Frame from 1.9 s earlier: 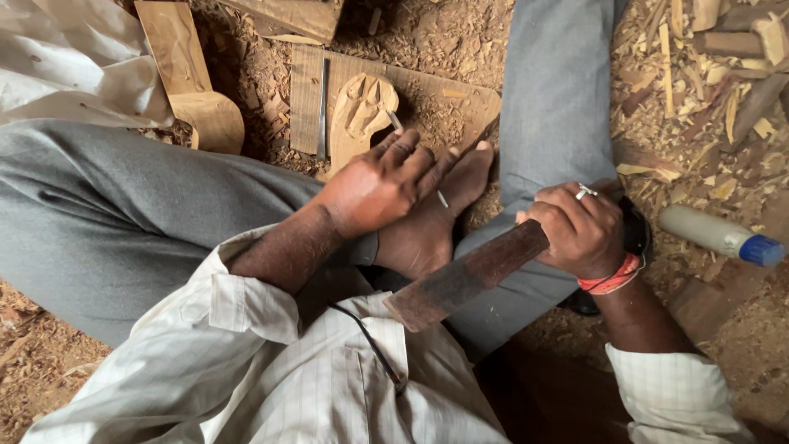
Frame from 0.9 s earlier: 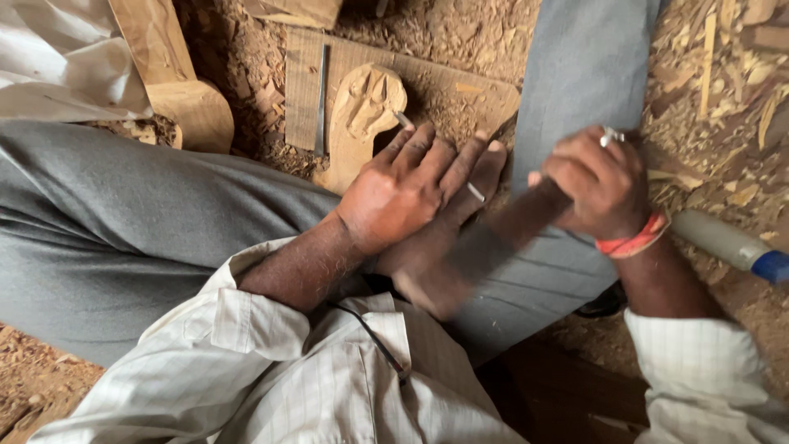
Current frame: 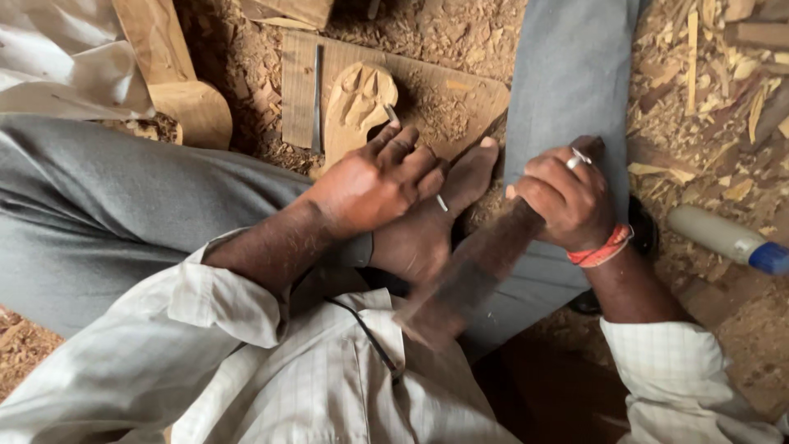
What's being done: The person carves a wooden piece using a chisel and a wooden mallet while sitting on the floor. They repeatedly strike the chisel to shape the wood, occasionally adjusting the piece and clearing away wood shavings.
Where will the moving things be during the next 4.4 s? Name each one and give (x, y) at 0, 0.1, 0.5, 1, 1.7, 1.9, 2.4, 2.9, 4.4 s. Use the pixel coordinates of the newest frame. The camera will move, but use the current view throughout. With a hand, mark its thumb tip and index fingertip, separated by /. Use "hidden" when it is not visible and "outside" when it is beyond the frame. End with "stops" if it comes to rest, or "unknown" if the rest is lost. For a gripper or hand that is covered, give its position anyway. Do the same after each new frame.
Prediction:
dark wooden mallet: (496, 249) (478, 215) (470, 257) (436, 272) (368, 238) (343, 246) (326, 261) (333, 268) (390, 219)
thin metal chisel: (417, 158) (412, 159) (412, 165) (388, 170) (344, 152) (340, 152) (346, 144) (362, 142) (366, 152)
left hand: (416, 189)/(434, 164) (417, 192)/(430, 168) (402, 190)/(422, 176) (356, 178)/(375, 180) (324, 173)/(348, 170) (316, 166)/(342, 166) (329, 155)/(350, 153) (339, 157)/(365, 149) (354, 155)/(372, 148)
right hand: (508, 190)/(521, 183) (513, 193)/(522, 185) (500, 215)/(519, 206) (499, 251)/(494, 227) (440, 268)/(419, 216) (417, 274)/(379, 230) (416, 273)/(374, 226) (421, 271)/(389, 229) (431, 238)/(437, 195)

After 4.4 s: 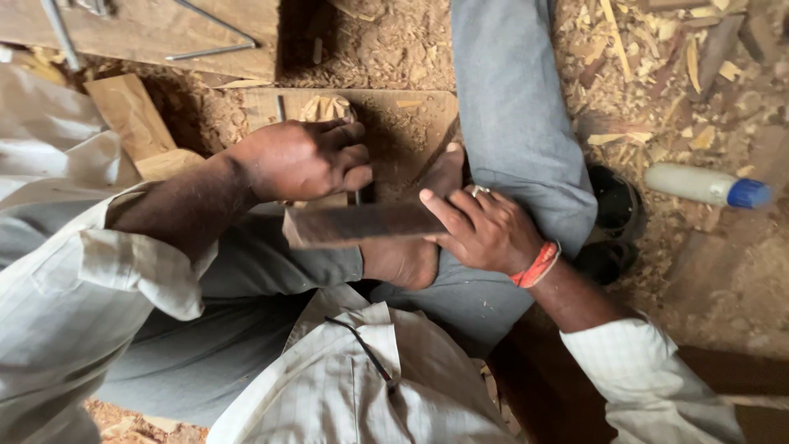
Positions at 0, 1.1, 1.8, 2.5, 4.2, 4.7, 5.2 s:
dark wooden mallet: (388, 222) (443, 136) (454, 143) (444, 137) (487, 107) (516, 107) (513, 110)
thin metal chisel: (355, 166) (171, 70) outside hidden hidden hidden hidden
wide flat metal chisel: (59, 31) (59, 31) (59, 31) outside hidden hidden hidden
left hand: (345, 171)/(360, 162) (200, 77)/(191, 55) outside outside unknown
right hand: (433, 233)/(424, 189) (426, 173)/(429, 150) (441, 166)/(444, 160) (433, 164)/(433, 151) (482, 137)/(515, 65) (495, 152)/(530, 86) (503, 167)/(532, 108)

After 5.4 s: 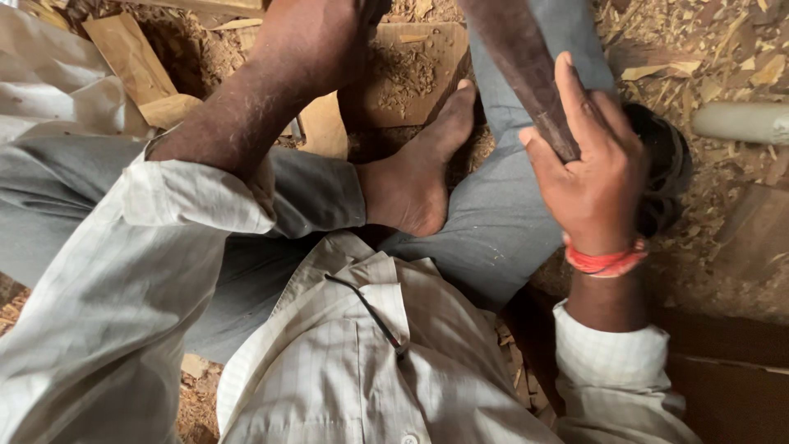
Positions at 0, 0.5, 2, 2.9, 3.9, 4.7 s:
dark wooden mallet: (524, 62) (533, 67) (462, 78) (455, 106) (500, 111) (463, 92)
wide flat metal chisel: hidden (279, 7) (392, 115) (388, 97) (394, 96) (395, 89)
left hand: (367, 42)/(371, 5) (299, 34)/(292, 22) (402, 127)/(401, 108) (397, 103)/(388, 91) (420, 110)/(393, 87) (415, 109)/(398, 83)
right hand: (526, 128)/(565, 56) (506, 135)/(540, 79) (453, 132)/(451, 146) (426, 199)/(411, 188) (460, 199)/(424, 182) (449, 180)/(423, 175)

